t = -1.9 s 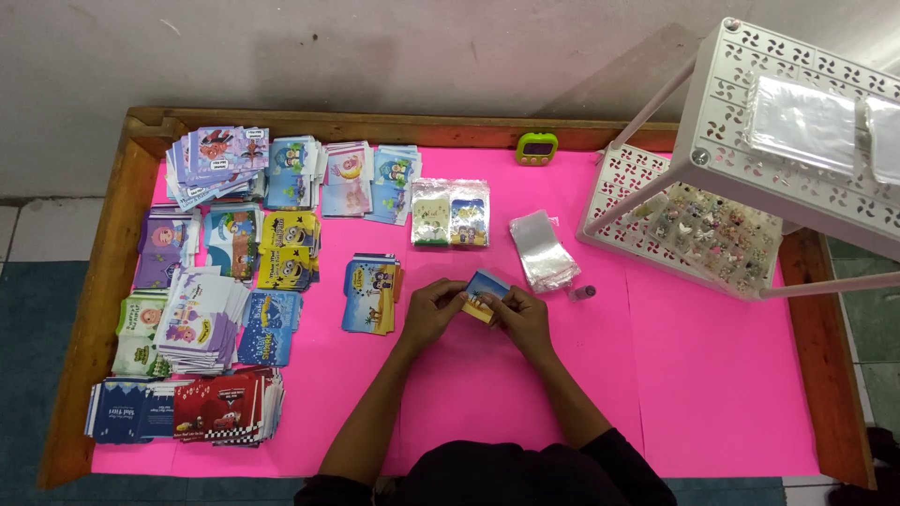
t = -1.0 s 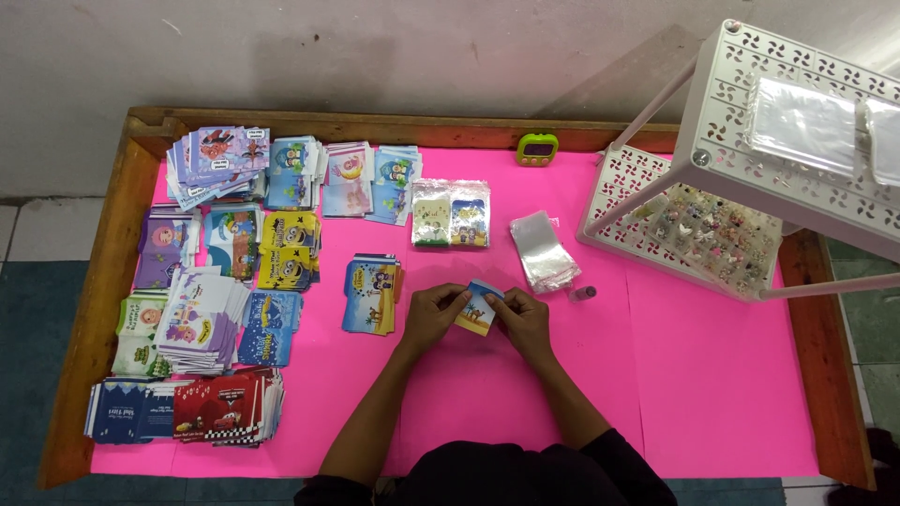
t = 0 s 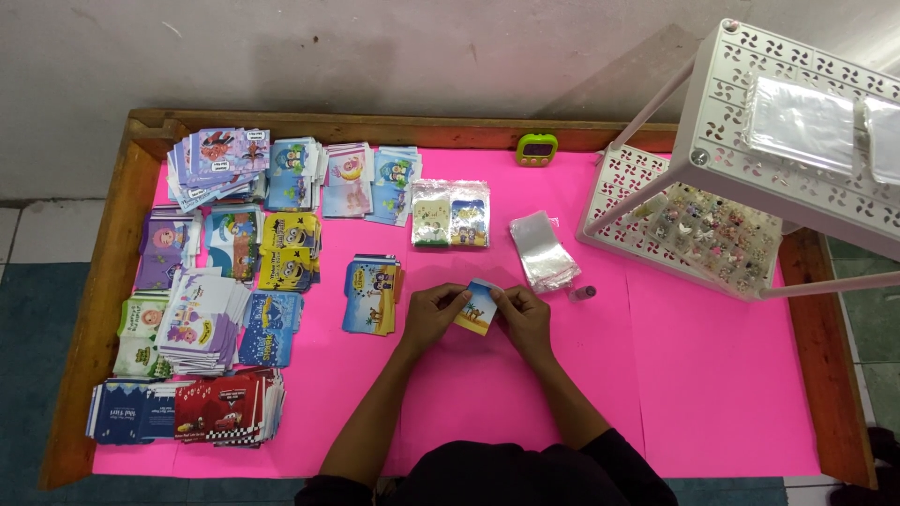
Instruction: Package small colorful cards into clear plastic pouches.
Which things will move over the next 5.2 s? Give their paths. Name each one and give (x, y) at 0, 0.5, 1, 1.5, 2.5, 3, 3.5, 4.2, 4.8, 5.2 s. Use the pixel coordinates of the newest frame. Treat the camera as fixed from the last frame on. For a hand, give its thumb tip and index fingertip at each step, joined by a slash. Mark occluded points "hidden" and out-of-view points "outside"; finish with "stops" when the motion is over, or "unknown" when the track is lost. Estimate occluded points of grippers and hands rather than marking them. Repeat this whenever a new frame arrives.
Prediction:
blue and yellow cartoon card: (480, 306) (480, 290) (484, 282) (478, 293) (476, 321) (483, 299) (480, 319) (481, 326) (474, 310) (483, 301)
left hand: (468, 294)/(473, 294) (464, 286)/(467, 280) (467, 291)/(468, 281) (469, 290)/(461, 273) (469, 292)/(470, 296) (475, 305)/(474, 305) (477, 296)/(475, 284) (475, 296)/(478, 298) (464, 285)/(466, 285) (469, 291)/(466, 282)
right hand: (487, 293)/(489, 300) (488, 298)/(497, 282) (491, 296)/(503, 279) (495, 294)/(494, 288) (485, 307)/(484, 315) (500, 294)/(488, 304) (489, 297)/(481, 298) (486, 306)/(483, 310) (483, 301)/(485, 297) (493, 293)/(493, 293)

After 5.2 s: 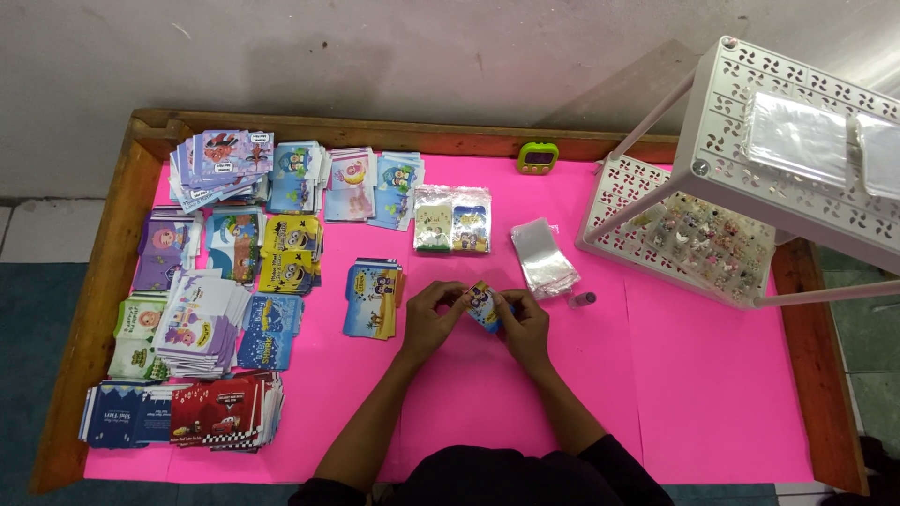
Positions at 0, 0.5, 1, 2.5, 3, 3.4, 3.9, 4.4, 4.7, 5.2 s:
blue and yellow cartoon card: (484, 306) (484, 307) (485, 320) (484, 326) (480, 327) (467, 307) (486, 309) (487, 295) (494, 294) (478, 289)
left hand: (470, 296)/(467, 287) (465, 293)/(467, 291) (472, 303)/(475, 298) (476, 306)/(477, 305) (475, 301)/(472, 302) (444, 281)/(450, 285) (463, 292)/(465, 295) (454, 288)/(458, 289) (474, 312)/(472, 309) (466, 291)/(467, 296)
right hand: (493, 298)/(493, 298) (493, 298)/(494, 299) (489, 300)/(490, 296) (484, 306)/(482, 304) (479, 311)/(479, 309) (502, 299)/(498, 298) (492, 300)/(491, 298) (487, 303)/(495, 289) (506, 291)/(515, 281) (497, 296)/(498, 292)

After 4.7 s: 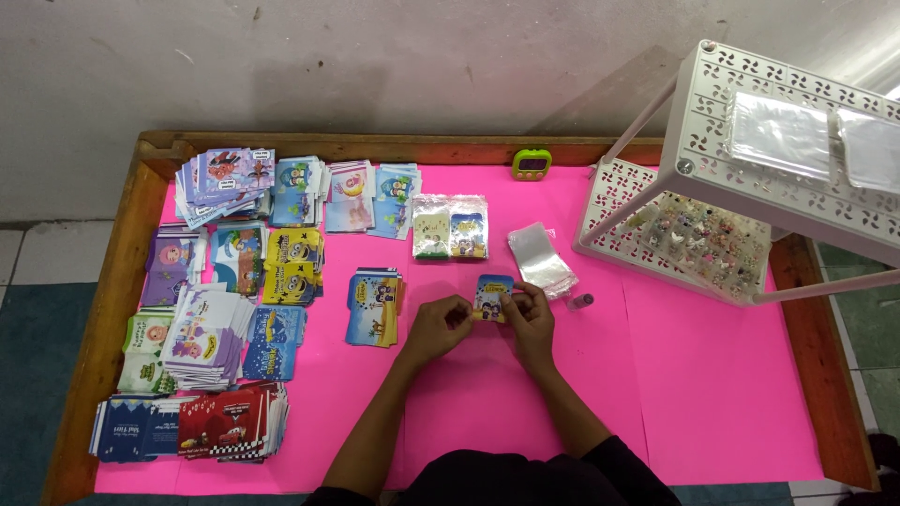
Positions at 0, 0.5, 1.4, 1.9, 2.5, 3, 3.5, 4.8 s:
clear plastic pouch: (539, 259) (539, 259) (539, 259) (539, 259) (539, 259) (539, 259) (535, 261) (449, 290)
left hand: (473, 318)/(471, 315) (465, 298)/(466, 302) (473, 308)/(468, 297) (469, 302)/(469, 303) (465, 299)/(464, 297) (463, 299)/(457, 286) (466, 300)/(465, 296) (440, 285)/(445, 285)
right hand: (504, 296)/(513, 286) (495, 302)/(496, 297) (494, 302)/(496, 297) (494, 302)/(496, 298) (487, 305)/(489, 302) (521, 294)/(529, 280) (522, 290)/(545, 270) (477, 313)/(471, 298)

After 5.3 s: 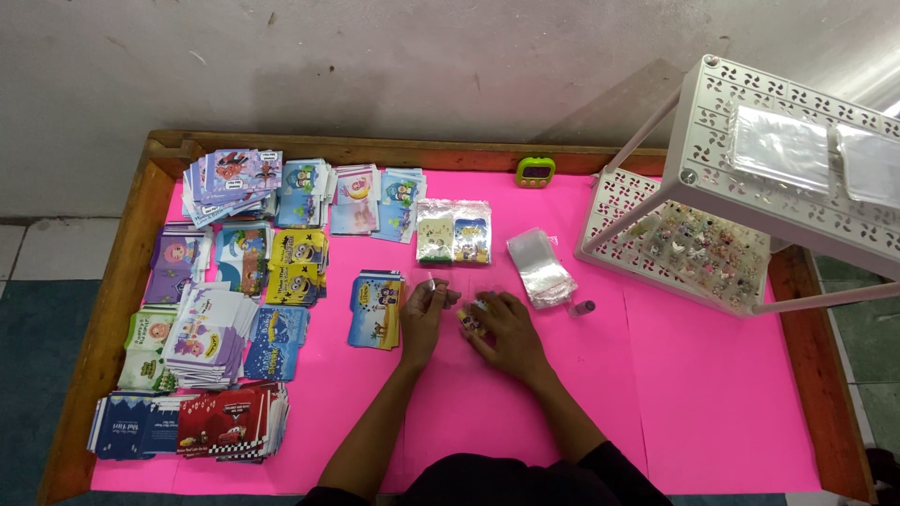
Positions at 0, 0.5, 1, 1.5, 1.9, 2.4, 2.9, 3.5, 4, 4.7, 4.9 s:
blue and yellow cartoon card: (474, 322) (482, 334) (482, 335) (506, 312) (491, 321) (487, 318) (480, 307) (480, 302) stops
clear plastic pouch: (444, 294) (430, 297) (432, 295) (457, 299) (470, 303) (474, 308) (480, 306) stops
left hand: (440, 286)/(448, 285) (446, 288)/(447, 280) (445, 289)/(446, 278) (456, 298)/(457, 284) (466, 306)/(467, 287) (468, 309)/(463, 286) (467, 308)/(463, 286) (460, 301)/(456, 287) (467, 307)/(462, 296) (460, 297)/(459, 292) (461, 298)/(460, 293)
right hand: (464, 333)/(468, 307) (469, 341)/(475, 320) (469, 344)/(477, 318) (516, 302)/(519, 289) (500, 310)/(511, 292) (491, 319)/(504, 291) (492, 317)/(504, 289) (495, 311)/(505, 289) (490, 316)/(503, 289) (493, 317)/(495, 302) (493, 316)/(495, 304)

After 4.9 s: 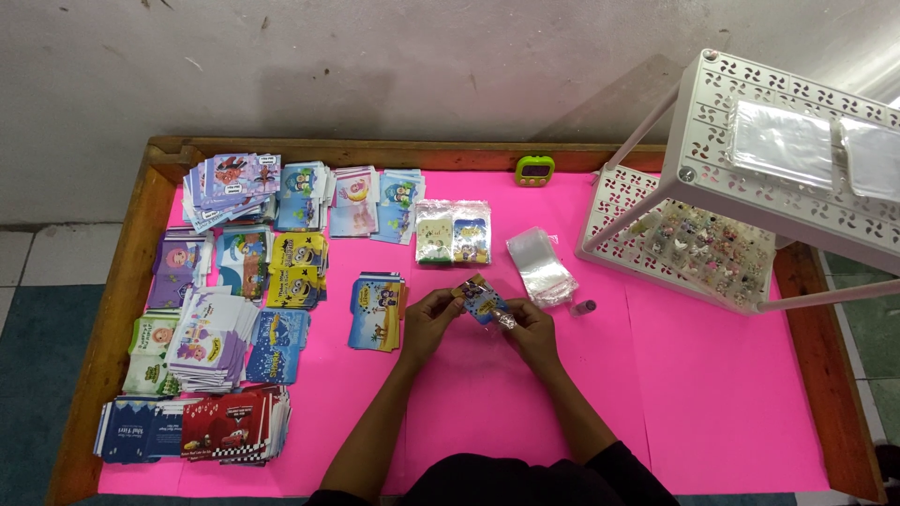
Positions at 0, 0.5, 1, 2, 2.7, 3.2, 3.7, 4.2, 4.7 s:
left hand: (464, 299)/(463, 294) (465, 301)/(464, 299) (469, 306)/(467, 304) (476, 314)/(462, 307) (475, 305)/(474, 306) (475, 306)/(475, 305) stops
right hand: (497, 317)/(498, 305) (495, 319)/(498, 312) (495, 314)/(499, 304) (508, 308)/(501, 298) (506, 310)/(505, 310) (507, 308)/(506, 308) (486, 317)/(493, 307) (505, 309)/(501, 297) (517, 304)/(510, 306)

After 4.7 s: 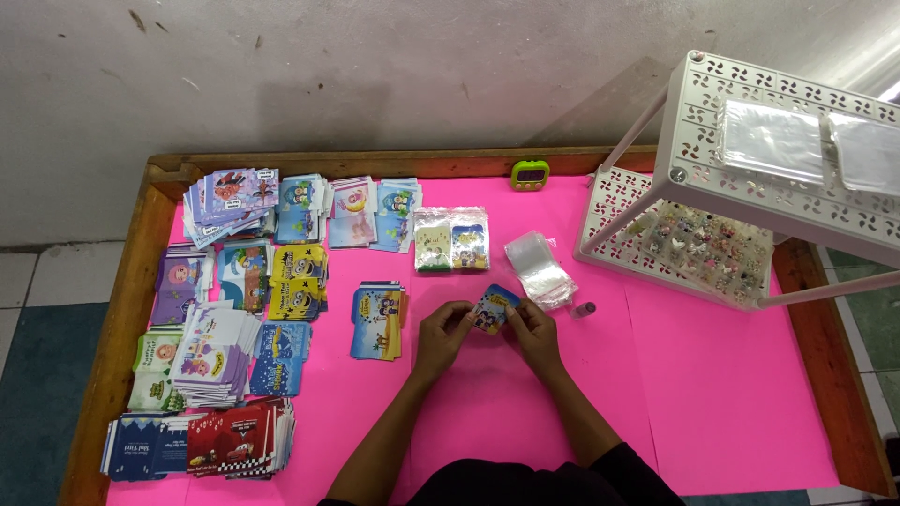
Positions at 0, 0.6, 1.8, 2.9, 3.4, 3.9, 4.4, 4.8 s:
blue and yellow cartoon card: (494, 309) (487, 294) (472, 244) stops
clear plastic pouch: (492, 312) (488, 298) (472, 238) stops
left hand: (474, 314)/(476, 307) (462, 302)/(458, 296) (459, 301)/(462, 298) (460, 300)/(465, 299) (461, 300)/(465, 299) (461, 300)/(465, 299) (459, 301)/(461, 298) (380, 301)/(342, 289)
right hand: (513, 310)/(507, 312) (505, 307)/(502, 304) (490, 260)/(483, 253) (471, 266)/(471, 255) (470, 279)/(495, 260) (469, 277)/(494, 255) (477, 312)/(496, 283) (484, 333)/(488, 308)

